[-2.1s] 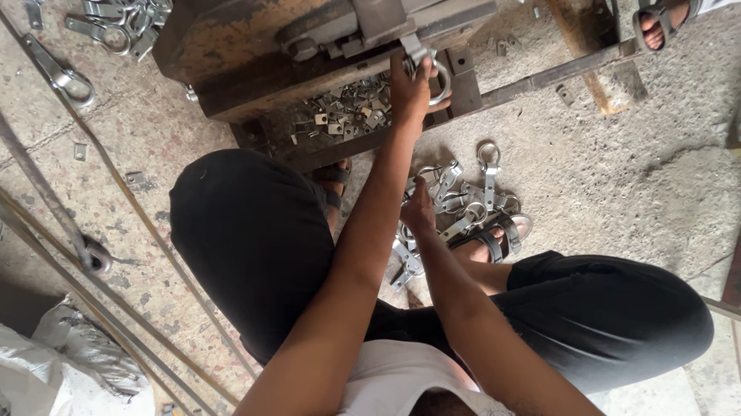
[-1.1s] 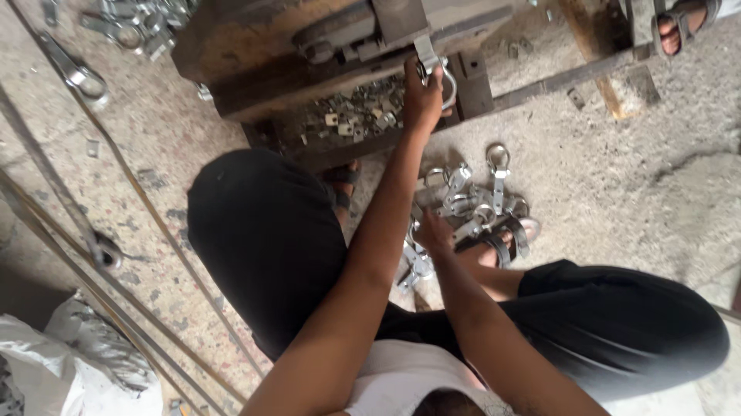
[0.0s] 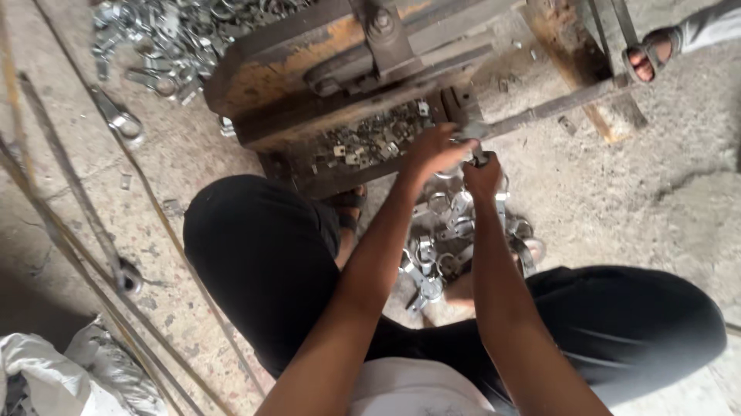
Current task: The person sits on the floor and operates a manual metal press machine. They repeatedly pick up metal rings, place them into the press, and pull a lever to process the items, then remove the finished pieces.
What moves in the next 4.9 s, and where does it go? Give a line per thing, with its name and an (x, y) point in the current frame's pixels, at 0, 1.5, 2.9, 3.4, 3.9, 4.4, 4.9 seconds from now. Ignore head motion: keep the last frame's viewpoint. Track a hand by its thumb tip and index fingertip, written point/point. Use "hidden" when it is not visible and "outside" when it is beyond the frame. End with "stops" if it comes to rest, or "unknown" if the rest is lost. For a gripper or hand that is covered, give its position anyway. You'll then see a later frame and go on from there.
metal ring with flat strap: (477, 150) (433, 117) (423, 123) (422, 123) (423, 124) (451, 94) (428, 99)
left hand: (483, 142)/(465, 128) (429, 114)/(415, 106) (415, 129)/(410, 120) (415, 128)/(406, 124) (418, 126)/(406, 121) (430, 134)/(425, 133) (418, 142)/(410, 136)
right hand: (463, 156)/(477, 148) (451, 114)/(430, 90) (437, 122)/(422, 97) (436, 120)/(421, 94) (439, 120)/(419, 110) (442, 115)/(461, 92) (414, 111)/(433, 86)

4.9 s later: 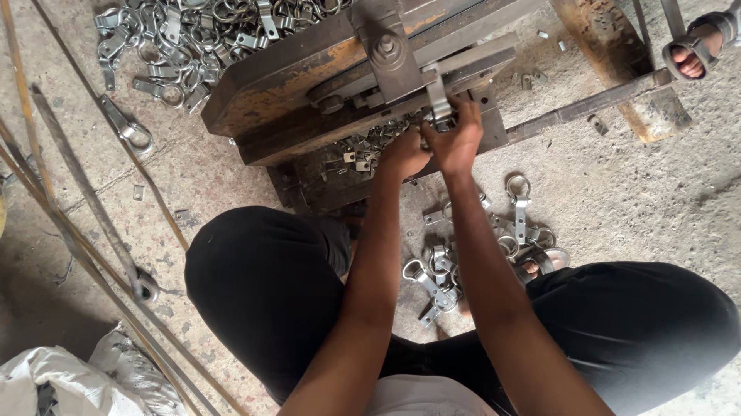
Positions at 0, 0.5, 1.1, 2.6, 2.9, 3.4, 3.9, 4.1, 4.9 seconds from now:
metal ring with flat strap: (441, 110) (426, 114) (436, 105) hidden hidden hidden hidden hidden hidden
metal ring with flat strap: (420, 276) (420, 276) (427, 285) (453, 128) (447, 122) (436, 128) (435, 128) (438, 123) (445, 125)
metal ring with flat strap: hidden hidden hidden hidden hidden (452, 232) (456, 227) (458, 232) (485, 175)
left hand: (432, 152)/(423, 145) (416, 208)/(415, 192) (431, 259)/(427, 249) (447, 116)/(451, 129) (444, 111)/(449, 127) (431, 109)/(439, 120) (433, 108)/(441, 116) (437, 104)/(445, 114) (451, 122)/(448, 123)
right hand: (426, 122)/(447, 96) (408, 128)/(432, 104) (419, 119)/(437, 93) (442, 205)/(484, 180) (445, 208)/(473, 195) (449, 210)/(468, 202) (450, 231)/(452, 208) (447, 229)/(459, 222) (455, 182)/(476, 173)

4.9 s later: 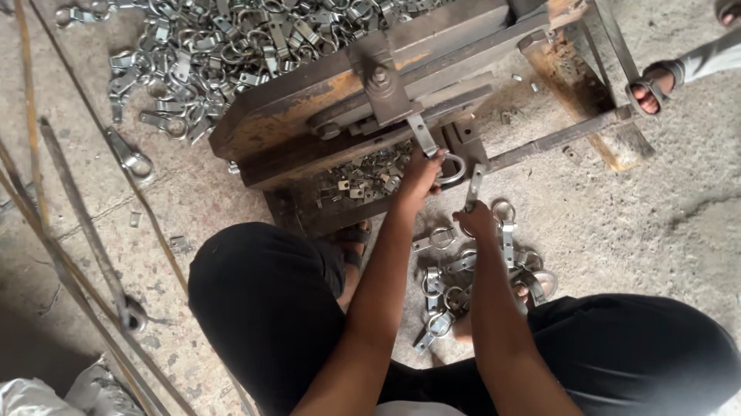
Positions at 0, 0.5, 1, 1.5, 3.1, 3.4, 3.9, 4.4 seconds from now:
metal ring with flat strap: (434, 151) (449, 143) (431, 137) (428, 142) (427, 132) (428, 132) (442, 150) hidden
metal ring with flat strap: (472, 201) (471, 189) (463, 187) (461, 188) (455, 179) (455, 180) (455, 185) (477, 146)
left hand: (440, 151)/(437, 153) (454, 147)/(459, 150) (428, 130)/(433, 134) (420, 129)/(427, 130) (413, 108)/(433, 114) (415, 109)/(434, 118) (455, 147)/(455, 154) (436, 105)/(413, 67)
right hand: (445, 208)/(464, 199) (450, 190)/(479, 169) (441, 195)/(469, 163) (436, 197)/(463, 164) (428, 193)/(468, 154) (428, 198)/(462, 159) (426, 193)/(459, 156) (469, 144)/(479, 129)

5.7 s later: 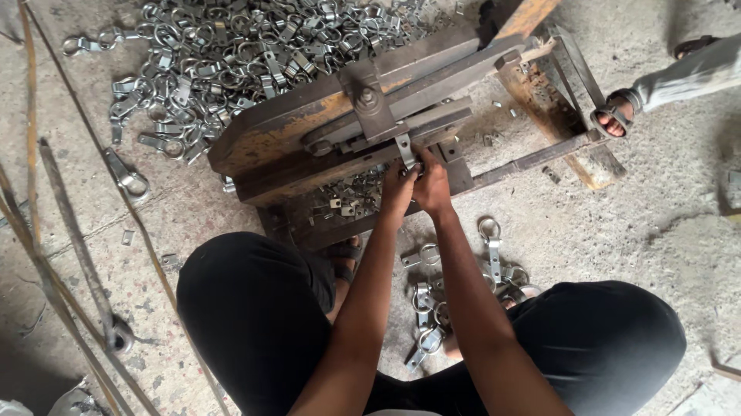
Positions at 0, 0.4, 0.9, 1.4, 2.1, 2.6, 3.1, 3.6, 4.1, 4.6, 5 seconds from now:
metal ring with flat strap: (409, 159) (413, 170) (416, 167) (435, 156) (410, 160) (409, 156) (406, 162) hidden hidden hidden hidden
metal ring with flat strap: (421, 255) (421, 255) (420, 261) (470, 194) (436, 204) (461, 181) (478, 175) (431, 144) (426, 153) (402, 162) (407, 161)
left hand: (418, 162)/(416, 157) (418, 165)/(417, 164) (425, 164)/(418, 160) (439, 154)/(438, 147) (408, 140)/(407, 136) (407, 141)/(408, 139) (416, 154)/(412, 155) (445, 184)/(447, 151) (411, 162)/(408, 171) (410, 164)/(412, 167) (420, 163)/(418, 158)
right hand: (403, 168)/(411, 137) (447, 187)/(449, 184) (414, 236)/(441, 235) (458, 182)/(460, 181) (420, 210)/(436, 211) (441, 179)/(455, 180) (462, 174)/(480, 166) (422, 164)/(433, 141) (409, 171)/(434, 142) (407, 171)/(410, 150) (415, 165)/(417, 144)

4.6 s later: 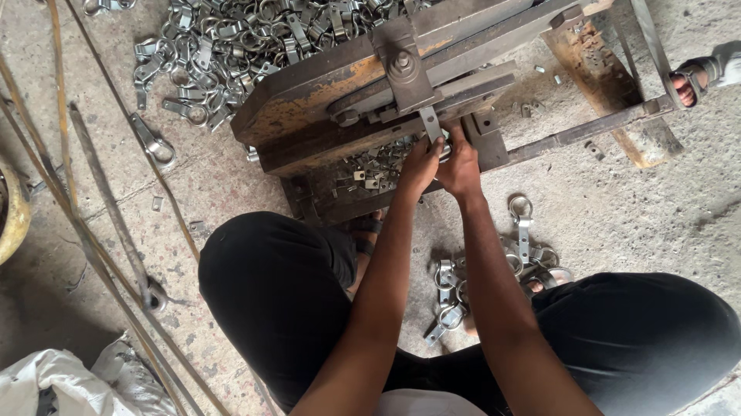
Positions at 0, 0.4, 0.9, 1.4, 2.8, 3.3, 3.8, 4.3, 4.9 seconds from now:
metal ring with flat strap: (435, 134) (441, 133) (443, 129) (444, 144) (437, 143) (460, 136) (471, 121) (441, 132) (442, 134)
metal ring with flat strap: (522, 221) (522, 221) (522, 221) (527, 216) (685, 117) (508, 162) (501, 149) (467, 141) (504, 161)
left hand: (442, 135)/(443, 138) (453, 134)/(450, 129) (454, 136)/(447, 127) (451, 149)/(443, 139) (443, 140)/(435, 140) (464, 144)/(459, 135) (477, 129)/(472, 118) (447, 126)/(438, 121) (445, 122)/(437, 122)
right hand: (438, 143)/(443, 120) (448, 136)/(452, 113) (443, 129)/(445, 106) (516, 183)/(545, 176) (729, 138)/(710, 124) (500, 158)/(504, 140) (482, 158)/(495, 134) (453, 156)/(459, 129) (507, 145)/(491, 144)

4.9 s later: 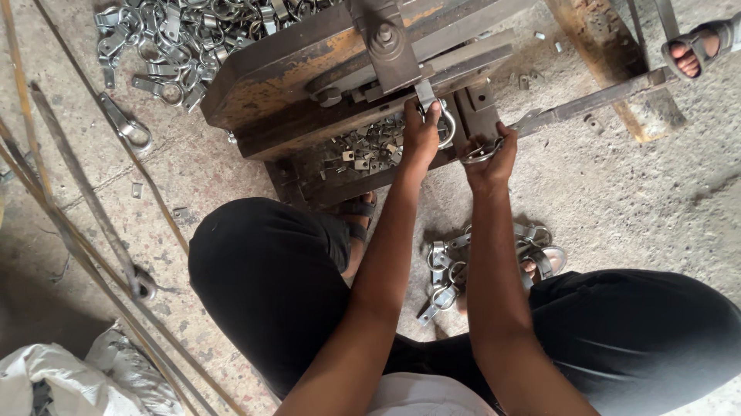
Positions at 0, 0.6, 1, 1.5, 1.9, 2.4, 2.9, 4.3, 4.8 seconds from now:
metal ring with flat strap: (434, 111) (466, 138) hidden hidden hidden hidden hidden hidden hidden
metal ring with flat strap: (500, 140) (512, 126) (469, 105) (439, 107) (427, 118) (437, 128) (447, 115) (437, 110) (441, 129)
metal ring with flat strap: hidden hidden hidden hidden hidden hidden hidden (505, 264) (515, 140)
left hand: (437, 98)/(429, 98) (472, 134)/(463, 126) (458, 125)/(464, 115) (431, 113)/(428, 115) (438, 119)/(431, 112) (439, 119)/(438, 119) (453, 115)/(449, 112) (440, 85)/(439, 88) (463, 122)/(436, 110)
right hand: (504, 122)/(487, 121) (490, 129)/(516, 113) (454, 122)/(478, 97) (426, 123)/(447, 92) (431, 134)/(442, 98) (477, 215)/(500, 214) (461, 212)/(478, 196) (489, 229)/(490, 235) (500, 159)/(501, 140)

